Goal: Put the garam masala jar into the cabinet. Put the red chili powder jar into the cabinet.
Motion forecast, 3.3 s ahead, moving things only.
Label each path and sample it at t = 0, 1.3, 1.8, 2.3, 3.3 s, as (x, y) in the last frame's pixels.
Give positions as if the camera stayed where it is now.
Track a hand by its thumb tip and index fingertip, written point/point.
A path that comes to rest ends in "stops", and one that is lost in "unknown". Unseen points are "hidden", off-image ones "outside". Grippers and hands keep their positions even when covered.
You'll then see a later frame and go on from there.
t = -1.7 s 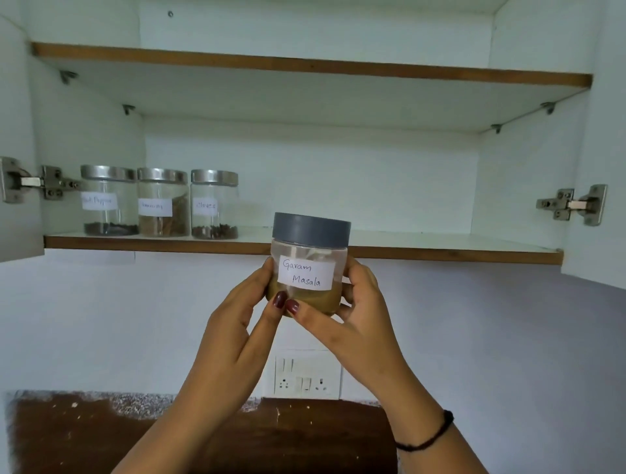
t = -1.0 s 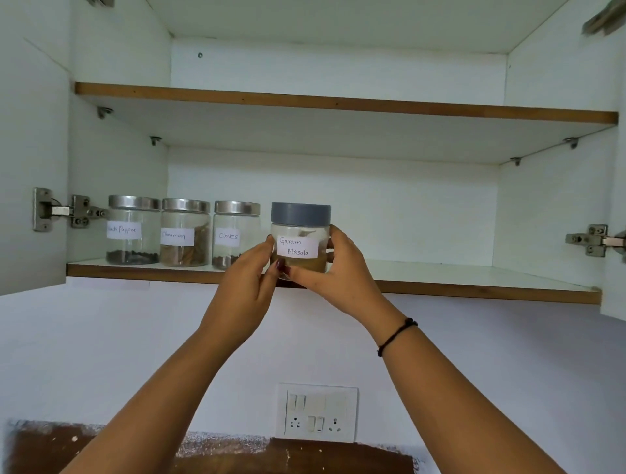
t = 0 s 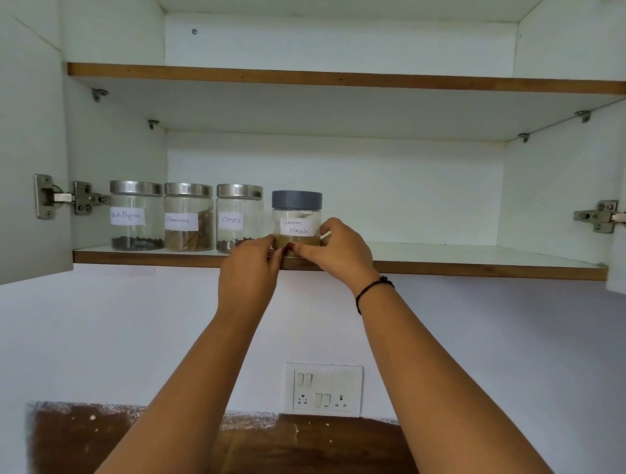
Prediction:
left hand: (280, 243)/(274, 243) (273, 240)/(271, 243) (276, 244)/(268, 248) (287, 300)/(293, 299) outside
right hand: (289, 242)/(318, 233) (285, 239)/(315, 233) (300, 228)/(319, 245) (378, 342)/(374, 348) outside

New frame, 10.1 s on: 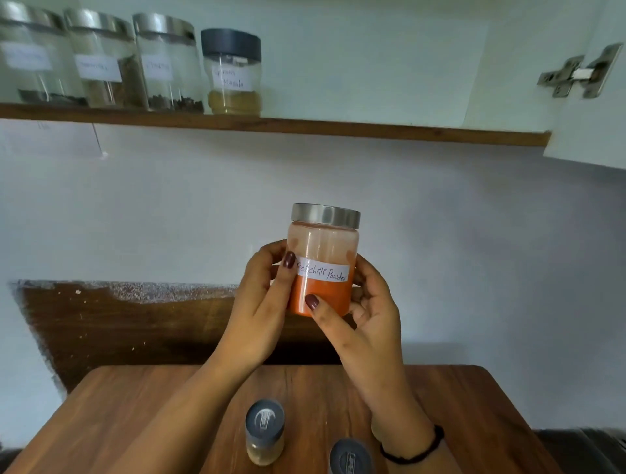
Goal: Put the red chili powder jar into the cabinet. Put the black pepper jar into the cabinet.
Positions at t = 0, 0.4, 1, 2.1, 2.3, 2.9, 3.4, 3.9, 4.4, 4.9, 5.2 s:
red chili powder jar with steel lid: (322, 261) (332, 186) (312, 93) (295, 85) (294, 85) (293, 85) (290, 96) stops
right hand: (311, 306)/(344, 254) (320, 211)/(358, 174) (296, 109)/(329, 73) (281, 103)/(315, 86) (280, 102)/(315, 88) (288, 99)/(327, 76) (288, 111)/(294, 108) (375, 230)/(371, 229) (456, 377)/(452, 377) (430, 442)/(430, 437) (383, 455)/(383, 428)

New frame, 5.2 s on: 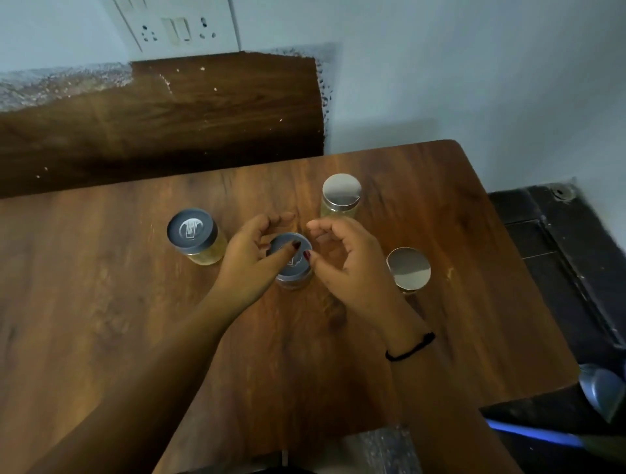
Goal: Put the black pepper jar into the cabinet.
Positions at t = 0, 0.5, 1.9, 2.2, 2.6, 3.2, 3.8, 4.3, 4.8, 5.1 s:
black pepper jar with grey lid: (291, 261) (293, 260) (108, 150) (78, 51) outside outside outside outside outside outside
left hand: (291, 244)/(288, 220) (310, 278)/(284, 238) outside/(156, 71) outside/(141, 56) outside outside outside outside outside outside
right hand: (309, 252)/(310, 224) (308, 274)/(308, 230) outside/(110, 141) outside/(65, 28) outside/(77, 0) outside outside outside outside outside

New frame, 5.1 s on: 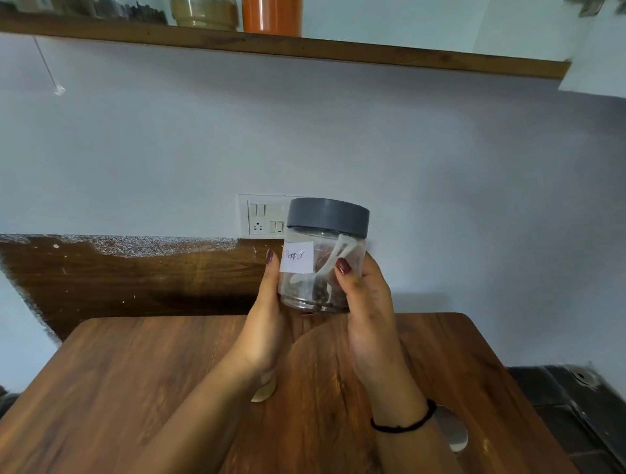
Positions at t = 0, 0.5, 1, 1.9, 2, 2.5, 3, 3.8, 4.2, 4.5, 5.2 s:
black pepper jar with grey lid: (324, 255) (316, 250) (317, 244) (355, 183) (362, 163) (366, 62) outside outside outside stops
left hand: (276, 255)/(321, 250) (282, 249)/(310, 244) (285, 250)/(306, 240) (343, 227)/(315, 185) (347, 207)/(320, 162) (350, 107)/(320, 65) (346, 34)/outside (333, 13)/outside (331, 14)/outside (334, 12)/(316, 3) (317, 1)/(314, 13)
right hand: (327, 259)/(326, 241) (343, 261)/(367, 230) (313, 281)/(335, 239) (356, 226)/(372, 186) (358, 202)/(377, 165) (369, 103)/(385, 66) (358, 29)/outside (353, 10)/outside (344, 18)/(368, 6) (345, 18)/(368, 6) (352, 13)/(378, 15)

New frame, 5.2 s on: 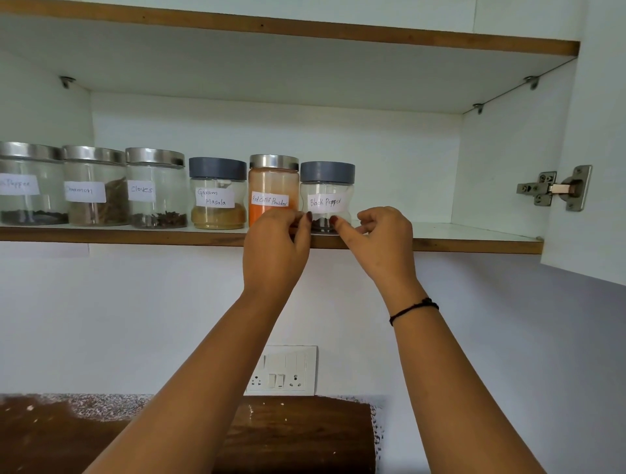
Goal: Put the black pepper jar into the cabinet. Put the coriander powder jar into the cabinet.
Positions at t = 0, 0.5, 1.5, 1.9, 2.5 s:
left hand: (307, 212)/(306, 217) (300, 225)/(300, 246) outside outside outside
right hand: (337, 216)/(360, 212) (349, 224)/(356, 212) outside outside outside

